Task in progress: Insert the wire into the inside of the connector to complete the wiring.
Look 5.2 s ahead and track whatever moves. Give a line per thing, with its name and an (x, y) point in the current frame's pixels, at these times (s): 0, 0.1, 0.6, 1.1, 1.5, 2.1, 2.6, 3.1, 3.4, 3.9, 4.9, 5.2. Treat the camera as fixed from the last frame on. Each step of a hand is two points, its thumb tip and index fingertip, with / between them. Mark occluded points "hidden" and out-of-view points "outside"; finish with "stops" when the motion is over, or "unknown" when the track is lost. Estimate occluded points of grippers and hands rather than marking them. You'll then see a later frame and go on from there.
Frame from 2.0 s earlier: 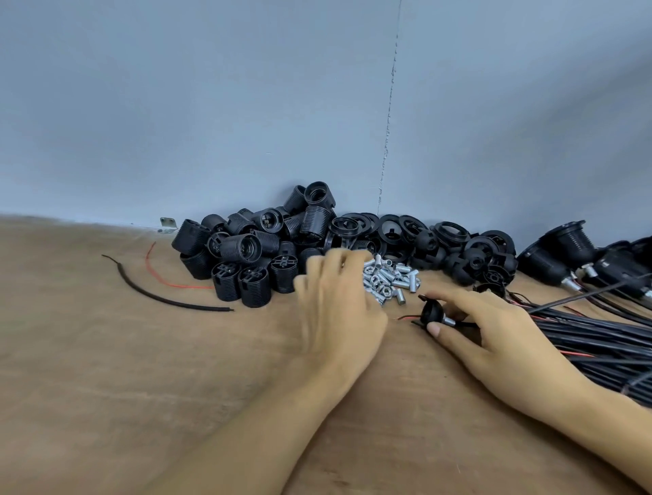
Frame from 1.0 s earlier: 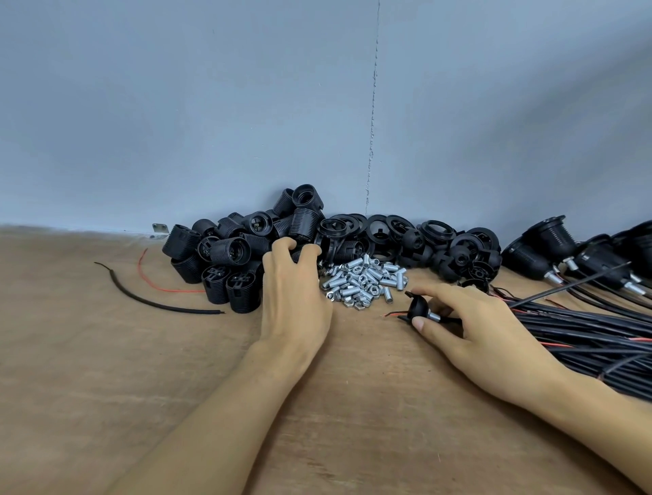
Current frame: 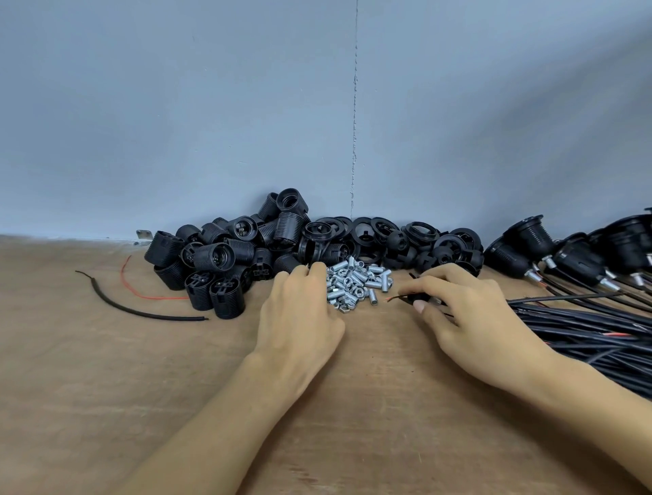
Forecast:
black socket cap with metal stem and cable: (419, 299) (422, 299) (437, 309) (440, 320) (451, 296) (443, 302) (435, 331) (440, 329) (444, 324) (446, 322) (446, 324) (444, 328)
black threaded socket body: hidden hidden (380, 318) (383, 312) (395, 317) (384, 310) (381, 307) (382, 308) (383, 311) (382, 318) (384, 322) (384, 323)
left hand: (317, 295)/(323, 273) (335, 298)/(340, 278) (376, 335)/(401, 303) (394, 321)/(393, 288) (399, 313)/(404, 294) (391, 327)/(395, 295) (390, 324)/(390, 292) (383, 326)/(391, 293) (385, 327)/(395, 294) (392, 330)/(399, 301) (398, 333)/(402, 306) (400, 335)/(401, 310)
right hand: (417, 301)/(394, 286) (418, 303)/(398, 294) (412, 316)/(419, 317) (419, 326)/(415, 328) (422, 297)/(425, 299) (414, 301)/(419, 307) (409, 311)/(412, 319) (407, 309)/(413, 321) (407, 311)/(415, 322) (410, 319)/(416, 327) (412, 323)/(417, 331) (411, 326)/(416, 336)

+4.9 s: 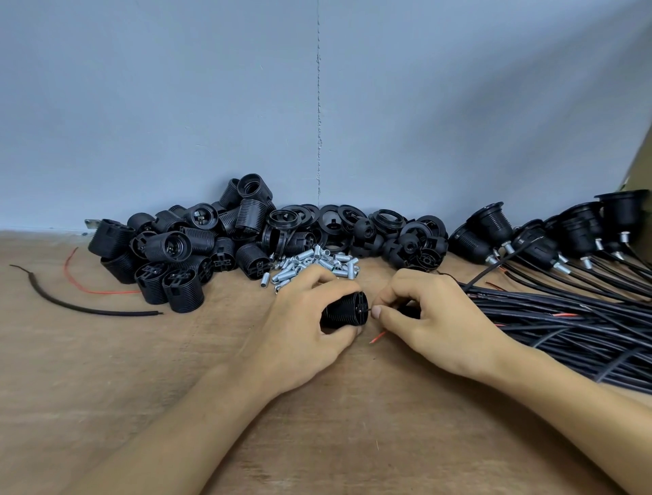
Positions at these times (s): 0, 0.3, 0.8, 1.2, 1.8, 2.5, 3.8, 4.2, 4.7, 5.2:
black socket cap with metal stem and cable: (409, 310) (406, 314) (404, 316) (404, 311) (400, 314) (400, 313) (398, 320) (399, 316) (405, 312) (407, 313)
black threaded socket body: (345, 310) (346, 311) (351, 315) (347, 309) (347, 310) (349, 312) (342, 297) (345, 295) stops
left hand: (362, 321)/(365, 294) (363, 323)/(365, 298) (366, 326)/(367, 304) (359, 319)/(364, 297) (359, 321)/(364, 296) (360, 324)/(366, 301) (351, 317)/(354, 277) (349, 316)/(354, 278) (357, 306)/(358, 272) (354, 304)/(361, 272)
right hand: (376, 310)/(380, 319) (374, 314)/(379, 323) (374, 315)/(380, 327) (375, 310)/(377, 322) (376, 311)/(376, 320) (377, 311)/(377, 320) (364, 328)/(359, 321) (365, 317)/(367, 325) (368, 309)/(376, 322) (367, 306)/(377, 322)

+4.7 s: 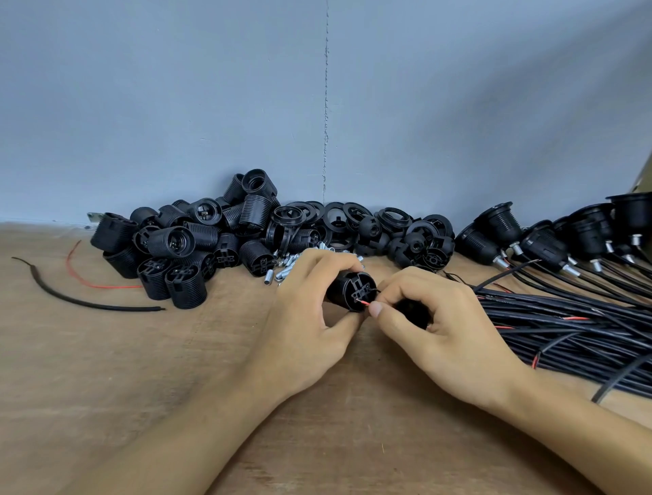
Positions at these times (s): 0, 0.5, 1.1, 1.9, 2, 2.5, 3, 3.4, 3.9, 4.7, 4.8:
black threaded socket body: (352, 291) (354, 291) (354, 295) (355, 304) (352, 304) (355, 310) (358, 313) (357, 310) (355, 309) (362, 313) (362, 313)
left hand: (362, 306)/(365, 270) (360, 303)/(368, 271) (353, 310)/(370, 276) (353, 319)/(371, 289) (358, 316)/(369, 287) (368, 323)/(374, 287) (371, 326)/(381, 293) (370, 326)/(377, 290) (370, 326)/(374, 289) (370, 325)/(383, 298) (372, 324)/(383, 301)
right hand: (374, 308)/(383, 322) (374, 305)/(384, 322) (378, 313)/(387, 328) (375, 315)/(375, 327) (378, 313)/(374, 323) (382, 312)/(380, 315) (383, 315)/(385, 321) (382, 312)/(377, 319) (379, 317)/(380, 319) (387, 320)/(396, 327) (387, 321)/(395, 328)

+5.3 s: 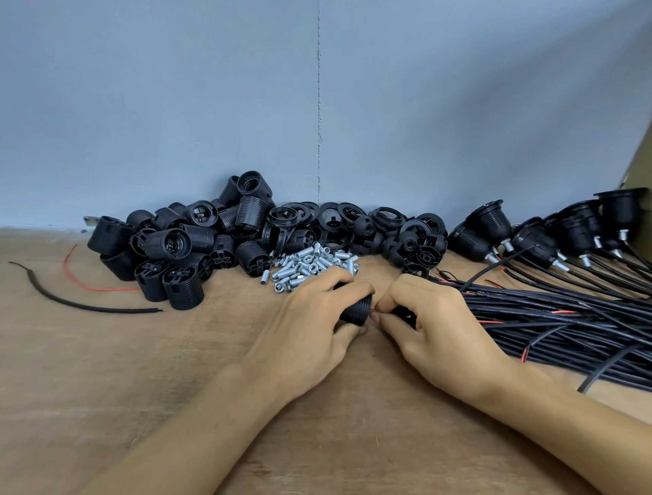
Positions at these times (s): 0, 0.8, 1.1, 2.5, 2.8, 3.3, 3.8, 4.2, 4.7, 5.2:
black socket cap with metal stem and cable: (404, 315) (404, 320) (404, 319) (384, 294) (382, 292) (376, 297) (374, 305) (376, 305) (379, 308) (380, 292)
black threaded socket body: (356, 309) (357, 311) (359, 311) (349, 290) (345, 286) (347, 295) (350, 306) (354, 308) (358, 309) (361, 295)
left hand: (363, 322)/(375, 296) (366, 321)/(376, 296) (365, 321)/(377, 296) (371, 315)/(365, 276) (369, 282)/(364, 270) (358, 295)/(366, 282) (396, 310)/(368, 296) (395, 310)/(372, 301) (397, 314)/(379, 300) (382, 309)/(368, 274)
right hand: (379, 318)/(386, 322) (379, 318)/(385, 324) (379, 318)/(387, 324) (380, 310)/(363, 280) (375, 308)/(366, 274) (374, 317)/(362, 272) (379, 329)/(359, 287) (378, 330)/(362, 294) (380, 330)/(363, 291) (386, 312)/(367, 275)

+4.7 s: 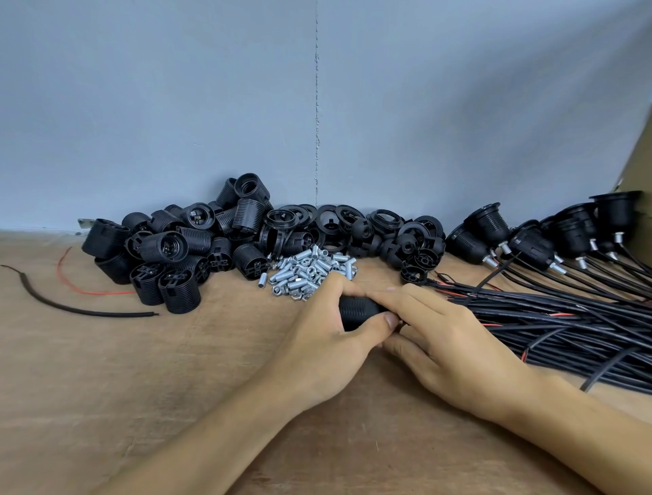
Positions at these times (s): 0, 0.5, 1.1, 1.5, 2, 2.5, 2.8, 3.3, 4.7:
black socket cap with metal stem and cable: (378, 311) (379, 295) (380, 300) (379, 298) (374, 294) (378, 288) (375, 282) (374, 282) (379, 287)
black threaded socket body: (357, 312) (359, 299) (355, 302) (354, 298) (343, 290) (352, 290) (349, 278) stops
black plastic shade ring: (385, 220) (385, 220) (377, 218) (380, 206) (331, 268) (301, 266) (329, 262) (329, 262) (333, 266)
left hand: (397, 317)/(378, 304) (381, 312)/(367, 277) (368, 309)/(356, 287) (354, 291)/(351, 281) (325, 256)/(325, 239) (298, 257)/(311, 244) (322, 267)/(336, 242) (328, 272)/(349, 259) (325, 292)/(337, 235)
right hand: (379, 333)/(362, 295) (384, 315)/(365, 278) (381, 227)/(380, 213) (380, 212)/(384, 213) (339, 303)/(332, 290) (361, 301)/(357, 263) (356, 299)/(358, 260) (353, 295)/(356, 273) (353, 300)/(355, 266)

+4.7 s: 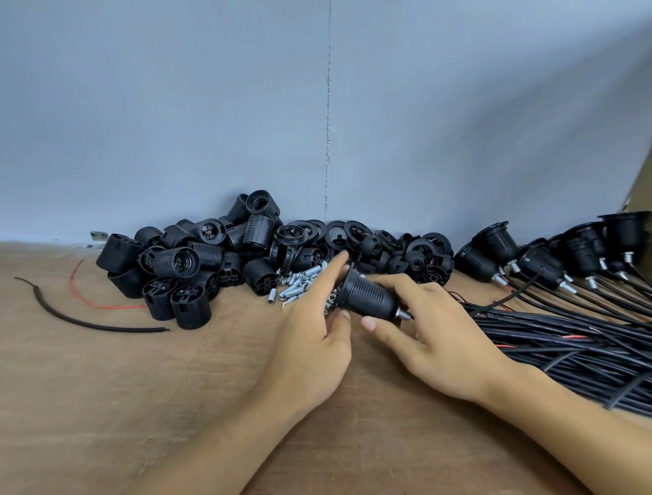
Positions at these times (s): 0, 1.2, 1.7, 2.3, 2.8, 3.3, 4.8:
black socket cap with metal stem and cable: (390, 306) (403, 283) (405, 282) (388, 299) (404, 266) hidden (533, 238)
black threaded socket body: (365, 296) (379, 273) (382, 274) (364, 293) (381, 258) (398, 271) (525, 227)
black plastic shade ring: (345, 286) (362, 262) (365, 265) (345, 286) (361, 256) (381, 270) (520, 218)
left hand: (335, 310)/(348, 253) (324, 325)/(367, 268) (311, 324)/(351, 270) (313, 323)/(354, 252) (319, 309)/(363, 281) (324, 319)/(377, 297) (357, 327)/(387, 337)
right hand: (365, 320)/(366, 285) (372, 300)/(380, 261) (376, 295)/(387, 259) (361, 317)/(368, 273) (398, 275)/(399, 240) (416, 297)/(416, 275) (421, 266)/(418, 251)

